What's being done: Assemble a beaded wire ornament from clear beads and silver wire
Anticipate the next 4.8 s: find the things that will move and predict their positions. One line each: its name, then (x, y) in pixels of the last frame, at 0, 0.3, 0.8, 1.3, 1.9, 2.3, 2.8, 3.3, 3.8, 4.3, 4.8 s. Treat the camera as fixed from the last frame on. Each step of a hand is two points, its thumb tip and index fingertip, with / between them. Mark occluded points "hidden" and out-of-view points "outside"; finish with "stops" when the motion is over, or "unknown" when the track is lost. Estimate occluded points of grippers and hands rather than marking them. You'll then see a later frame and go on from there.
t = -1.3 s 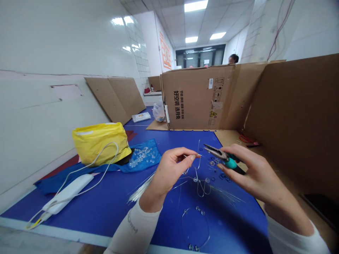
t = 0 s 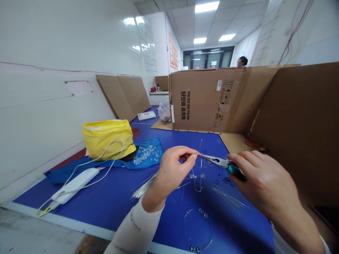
green-handled needle-nose pliers: (228, 165) (228, 166) (227, 165) (228, 166) (226, 164) (226, 155) (225, 156) (227, 156) (233, 153) (231, 156) (229, 156)
beaded silver wire ornament: (198, 173) (198, 173) (199, 174) (200, 172) (203, 165) (204, 155) (204, 154) (205, 154) (207, 157) (200, 158) (198, 159)
left hand: (194, 154)/(200, 156) (195, 154)/(200, 156) (196, 154)/(201, 156) (197, 155)/(204, 156) (198, 151)/(204, 152) (199, 143)/(204, 144) (199, 144)/(204, 144) (201, 144)/(206, 144) (200, 144)/(205, 146) (199, 146)/(203, 149) (198, 148)/(202, 151)
right hand: (230, 165)/(228, 161) (230, 165)/(228, 161) (229, 165)/(228, 162) (230, 169)/(223, 163) (223, 166)/(219, 166) (223, 158)/(217, 154) (219, 160)/(215, 159) (223, 159)/(218, 155) (233, 157)/(228, 147) (230, 159)/(226, 149) (227, 160)/(224, 150)

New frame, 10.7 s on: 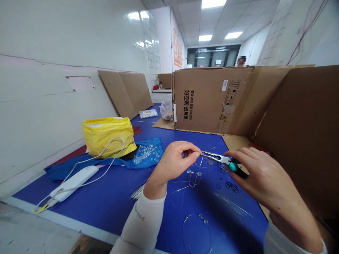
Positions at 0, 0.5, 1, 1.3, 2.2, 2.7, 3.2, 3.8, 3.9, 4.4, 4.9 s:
beaded silver wire ornament: (196, 170) (195, 171) (195, 171) (195, 171) (197, 174) (200, 175) (203, 176) (203, 176) (202, 175) (206, 162) (207, 163)
left hand: (198, 152)/(201, 157) (197, 153)/(200, 158) (197, 153)/(200, 158) (197, 153)/(199, 158) (199, 151)/(200, 157) (202, 153)/(206, 155) (202, 155)/(205, 158) (204, 159)/(207, 164) stops
right hand: (227, 164)/(224, 156) (227, 164)/(224, 158) (226, 165)/(223, 158) (225, 166)/(222, 159) (224, 168)/(220, 158) (220, 167)/(218, 159) (217, 167)/(215, 167) (220, 168)/(216, 166) (220, 168)/(217, 165) (219, 166)/(218, 163) (222, 167)/(219, 164)

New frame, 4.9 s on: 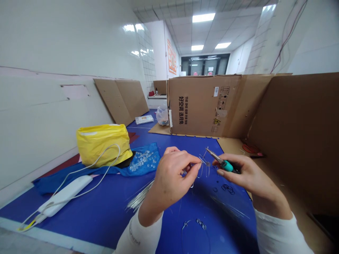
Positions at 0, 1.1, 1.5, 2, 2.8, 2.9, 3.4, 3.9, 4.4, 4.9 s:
green-handled needle-nose pliers: (224, 164) (225, 166) (228, 167) (227, 168) (225, 167) (225, 167) (239, 159) (230, 160) (227, 158) (235, 156)
beaded silver wire ornament: (202, 167) (197, 175) (196, 175) (195, 175) (195, 174) (196, 174) (194, 174) (201, 183) (207, 187) (205, 182)
left hand: (198, 162)/(201, 166) (195, 158)/(199, 164) (197, 159)/(199, 165) (197, 159)/(198, 166) (195, 158)/(198, 165) (195, 159)/(198, 165) (197, 159)/(201, 163) (206, 169)/(209, 172) (207, 172)/(207, 180) (205, 166)/(207, 169)
right hand: (216, 170)/(214, 167) (223, 171)/(215, 164) (229, 171)/(218, 163) (228, 171)/(219, 163) (225, 170)/(218, 165) (225, 171)/(217, 165) (231, 164)/(228, 159) (218, 164)/(220, 167) (215, 164)/(220, 167) (220, 160)/(224, 166)

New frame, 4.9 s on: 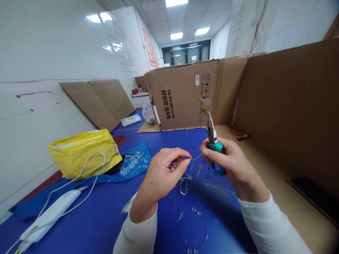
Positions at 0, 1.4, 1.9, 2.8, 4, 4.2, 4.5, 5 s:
green-handled needle-nose pliers: (215, 143) (206, 148) (213, 153) (209, 158) (210, 146) (211, 144) (209, 147) (207, 150)
beaded silver wire ornament: (189, 174) (191, 185) (178, 182) (176, 184) (186, 179) (189, 177) (191, 180) (187, 184)
left hand: (188, 158)/(191, 161) (190, 151)/(192, 153) (182, 153)/(184, 157) (183, 157)/(183, 161) (191, 154)/(193, 156) (192, 153)/(196, 149) (194, 151)/(195, 151) (193, 150)/(193, 150)
right hand: (201, 150)/(206, 155) (194, 153)/(198, 155) (211, 156)/(206, 153) (212, 161)/(204, 157) (197, 152)/(200, 156) (197, 149)/(200, 153) (196, 151)/(198, 155) (194, 155)/(195, 158)

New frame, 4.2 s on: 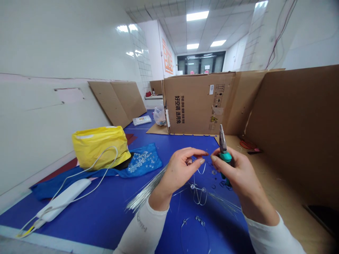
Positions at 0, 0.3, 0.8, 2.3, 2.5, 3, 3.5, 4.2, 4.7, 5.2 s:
green-handled needle-nose pliers: (224, 153) (222, 156) (220, 158) (240, 182) (241, 182) (245, 184) (251, 186) (245, 200) (240, 204) (239, 203)
beaded silver wire ornament: (199, 183) (201, 186) (198, 189) (190, 207) stops
left hand: (204, 159)/(208, 155) (207, 158)/(207, 158) (206, 157)/(205, 156) (210, 167)/(209, 170) (211, 169)/(211, 169) (212, 171)/(210, 175) (212, 175)/(211, 179) (216, 177)/(219, 181) (218, 177)/(219, 182) (218, 179)/(219, 184)
right hand: (210, 156)/(212, 161) (209, 158)/(210, 162) (207, 161)/(207, 164) (237, 187)/(231, 184) (239, 187)/(232, 184) (246, 187)/(240, 183) (256, 187)/(256, 188) (235, 208)/(231, 206) (229, 217)/(226, 213) (227, 217)/(226, 215)

